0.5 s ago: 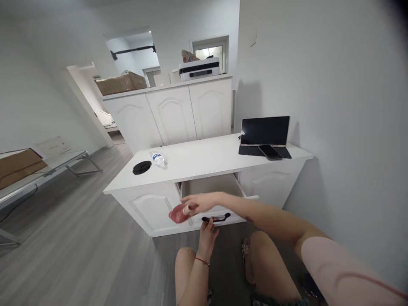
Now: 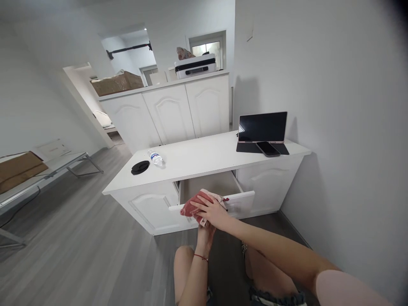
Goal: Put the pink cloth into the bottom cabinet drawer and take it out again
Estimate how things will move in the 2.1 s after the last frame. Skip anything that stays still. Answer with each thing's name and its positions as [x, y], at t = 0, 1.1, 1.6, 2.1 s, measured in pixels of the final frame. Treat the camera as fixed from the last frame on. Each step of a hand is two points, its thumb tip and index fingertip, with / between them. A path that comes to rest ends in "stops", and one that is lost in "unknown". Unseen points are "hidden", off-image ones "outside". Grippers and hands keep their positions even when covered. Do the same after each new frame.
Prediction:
pink patterned cloth: [198, 205] [237, 216] [219, 214] [199, 211]
left hand: [210, 216]/[206, 211] [210, 217]/[206, 220] unknown
right hand: [200, 217]/[192, 217] [233, 217]/[233, 211] unknown

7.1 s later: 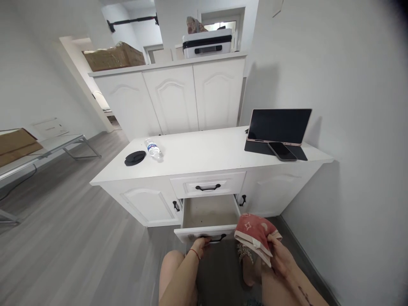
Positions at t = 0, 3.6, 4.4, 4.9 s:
pink patterned cloth: hidden [204, 231] [203, 220] [189, 226]

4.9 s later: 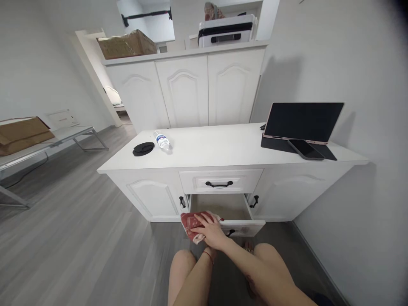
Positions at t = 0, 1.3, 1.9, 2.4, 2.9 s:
pink patterned cloth: [196, 224] [232, 220] [250, 228] [229, 232] [208, 236]
right hand: [202, 236]/[190, 231] [237, 241]/[229, 239] [246, 238]/[240, 227] unknown

